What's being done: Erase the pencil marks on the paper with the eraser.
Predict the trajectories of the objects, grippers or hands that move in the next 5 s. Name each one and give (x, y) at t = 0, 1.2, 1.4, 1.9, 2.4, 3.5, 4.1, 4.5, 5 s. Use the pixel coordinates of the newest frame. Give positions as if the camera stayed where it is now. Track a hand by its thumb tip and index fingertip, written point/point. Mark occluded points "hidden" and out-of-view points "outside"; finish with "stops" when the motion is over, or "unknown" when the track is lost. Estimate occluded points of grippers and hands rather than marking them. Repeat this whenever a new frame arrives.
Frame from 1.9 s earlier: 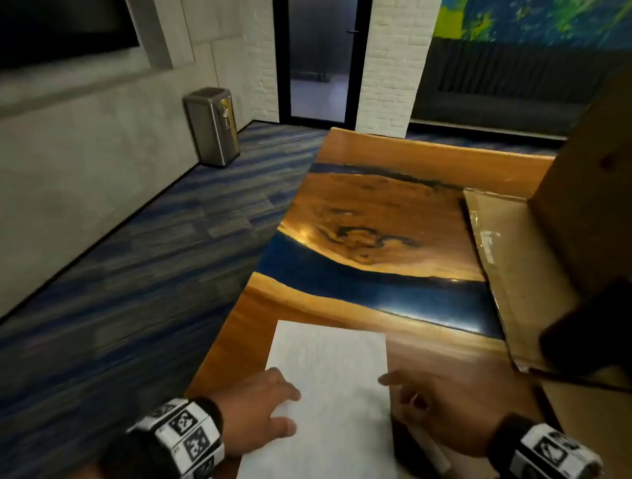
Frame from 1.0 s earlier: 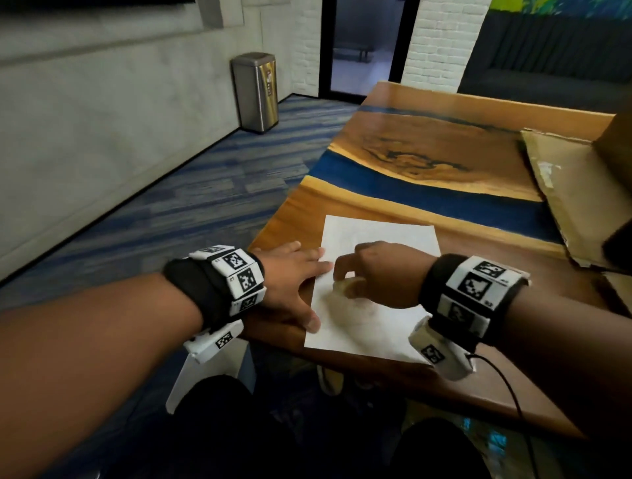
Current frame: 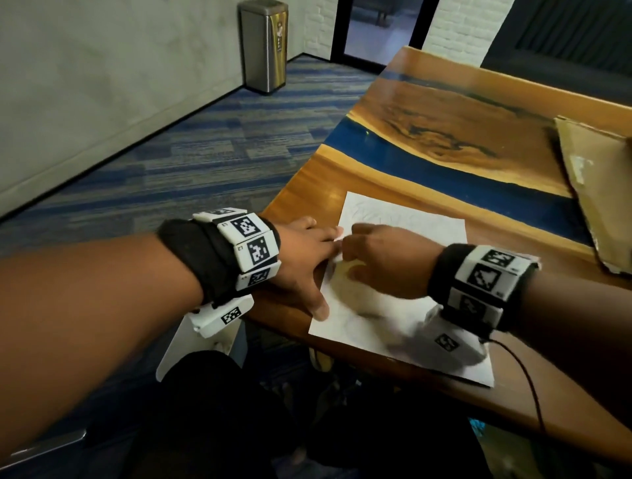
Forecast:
small yellowish eraser: (348, 266) (359, 259) (337, 308) (354, 275) (358, 285) (353, 317) (360, 301) (350, 301) (366, 265)
left hand: (324, 318)/(346, 245) (321, 329)/(349, 245) (319, 332)/(352, 247) (320, 330)/(348, 245) (319, 331)/(350, 244) (334, 329)/(350, 244) stops
right hand: (343, 269)/(338, 258) (358, 263)/(354, 249) (338, 311)/(321, 295) (354, 281)/(343, 266) (359, 289)/(348, 272) (356, 324)/(345, 308) (364, 305)/(355, 290) (355, 306)/(344, 292) (368, 268)/(359, 254)

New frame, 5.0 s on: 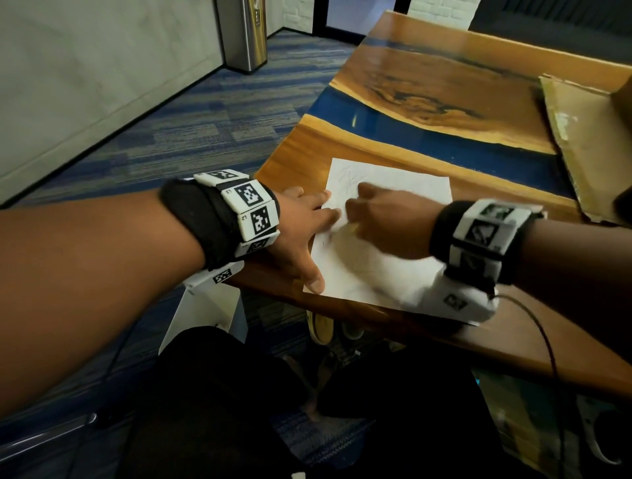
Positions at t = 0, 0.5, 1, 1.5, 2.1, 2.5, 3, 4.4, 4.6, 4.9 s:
small yellowish eraser: (353, 227) (348, 247) (343, 269) (365, 237) (368, 221) (385, 219) (384, 219) (369, 248) (379, 238) (379, 245)
left hand: (322, 288)/(336, 208) (322, 288)/(339, 208) (321, 290)/(346, 217) (323, 289)/(350, 215) (320, 290)/(351, 215) (329, 285)/(351, 213) (355, 311)/(351, 242) (330, 285)/(356, 230) stops
right hand: (354, 230)/(345, 217) (362, 215)/(358, 204) (351, 273)/(338, 262) (367, 240)/(357, 226) (368, 223)/(359, 209) (385, 218)/(383, 210) (388, 219)/(386, 216) (372, 248)/(365, 242) (378, 240)/(370, 231) (380, 249)/(368, 237)

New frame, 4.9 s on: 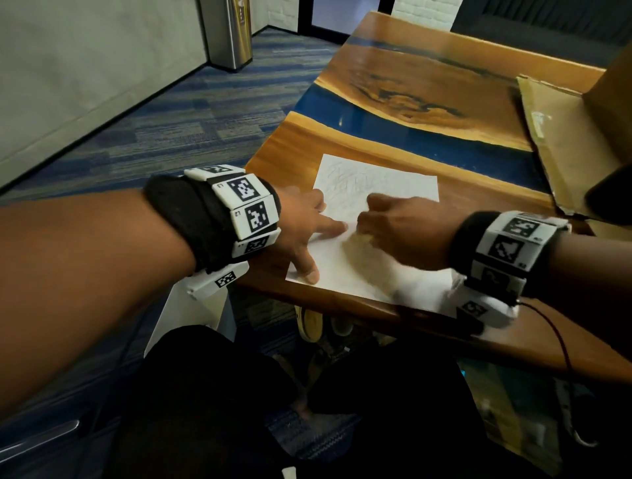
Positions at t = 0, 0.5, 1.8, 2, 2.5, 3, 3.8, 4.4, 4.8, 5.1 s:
small yellowish eraser: (364, 239) (337, 255) (372, 248) (347, 281) (366, 250) (363, 257) (371, 248) (355, 283) (375, 241) (368, 238)
left hand: (319, 278)/(346, 222) (313, 277)/(335, 226) (328, 282)/(341, 216) (330, 286)/(348, 220) (336, 286)/(353, 221) (334, 286)/(353, 221) (343, 284)/(357, 220) (345, 290)/(363, 225) (340, 290)/(360, 221) (337, 290)/(354, 220)
right hand: (365, 243)/(353, 232) (343, 257)/(331, 240) (369, 250)/(364, 235) (345, 287)/(342, 271) (366, 252)/(361, 244) (365, 254)/(357, 247) (375, 251)/(361, 236) (364, 284)/(345, 275) (376, 243)/(363, 233) (369, 240)/(356, 234)

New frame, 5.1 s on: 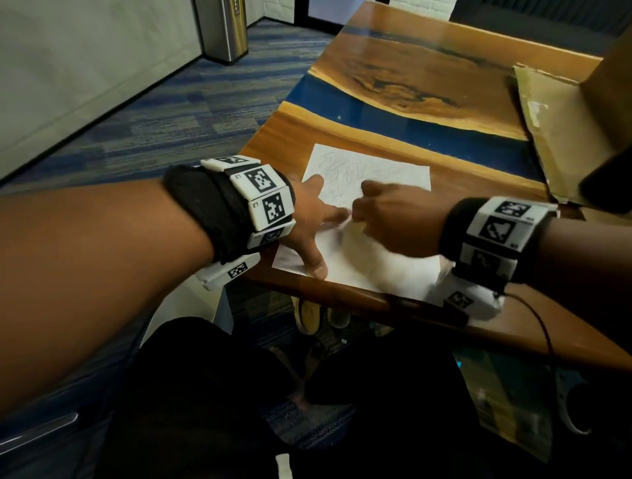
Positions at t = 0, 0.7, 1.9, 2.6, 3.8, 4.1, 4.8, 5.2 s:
small yellowish eraser: (359, 226) (365, 213) (361, 224) (374, 221) (345, 256) (350, 233) (352, 266) (364, 235)
white paper sheet with pencil marks: (365, 217) (365, 217) (363, 218) (363, 220) (355, 211) stops
right hand: (361, 229)/(348, 223) (363, 215)/(354, 209) (361, 226)/(348, 222) (373, 221)/(362, 214) (351, 258)/(343, 250) (354, 234)/(349, 226) (359, 269)/(350, 264) (367, 235)/(357, 228)

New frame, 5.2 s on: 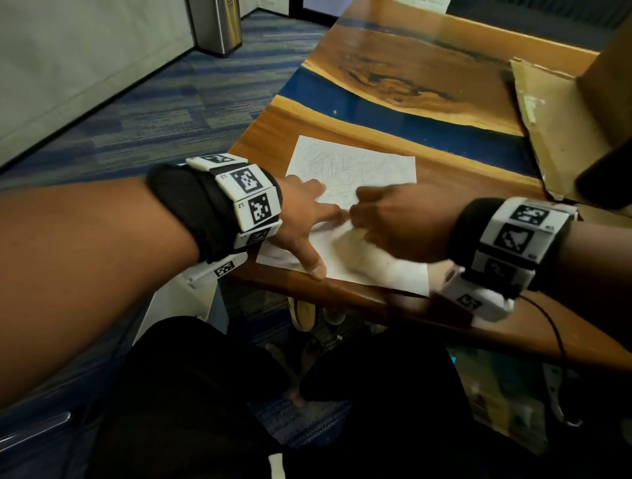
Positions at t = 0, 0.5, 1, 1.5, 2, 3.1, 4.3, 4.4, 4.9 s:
small yellowish eraser: (358, 233) (355, 247) (373, 231) (350, 271) (371, 237) (394, 233) (367, 246) (359, 263) (390, 234)
left hand: (329, 280)/(347, 211) (329, 280)/(351, 210) (343, 278)/(357, 210) (343, 282)/(362, 214) (347, 282)/(362, 209) (343, 274)/(341, 229) (335, 272)/(355, 213) (336, 272)/(356, 214) (329, 272)/(356, 213)
right hand: (361, 234)/(351, 226) (356, 250)/(349, 240) (371, 234)/(363, 223) (356, 275)/(343, 262) (371, 238)/(366, 231) (393, 233)/(388, 228) (371, 248)/(359, 236) (367, 264)/(353, 254) (391, 235)/(378, 222)

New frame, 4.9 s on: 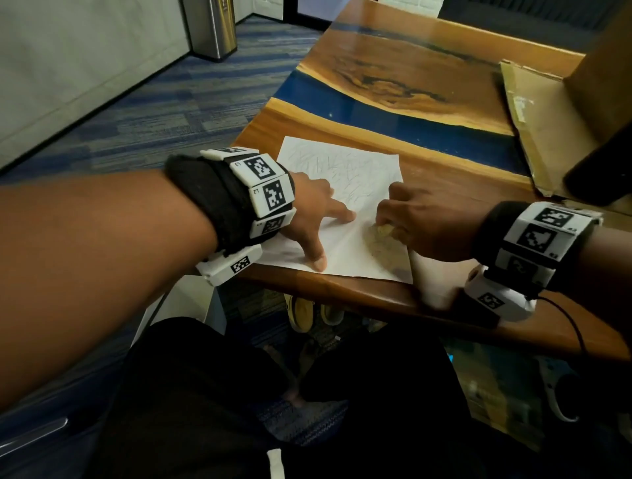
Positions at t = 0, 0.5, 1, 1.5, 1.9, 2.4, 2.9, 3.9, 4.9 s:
small yellowish eraser: (384, 230) (376, 234) (381, 228) (374, 238) (362, 264) (385, 230) (381, 259) (393, 238) (382, 264)
left hand: (325, 268)/(350, 210) (334, 278)/(354, 213) (348, 284)/(364, 213) (347, 281)/(367, 212) (346, 283)/(368, 213) (344, 282)/(371, 213) (344, 282)/(371, 211) (365, 277)/(375, 213) (367, 278)/(379, 210)
right hand: (385, 232)/(372, 219) (370, 235)/(368, 227) (383, 213)/(381, 212) (376, 238)/(375, 235) (366, 269)/(352, 252) (386, 231)/(381, 221) (384, 256)/(369, 249) (398, 240)/(387, 231) (388, 271)/(375, 252)

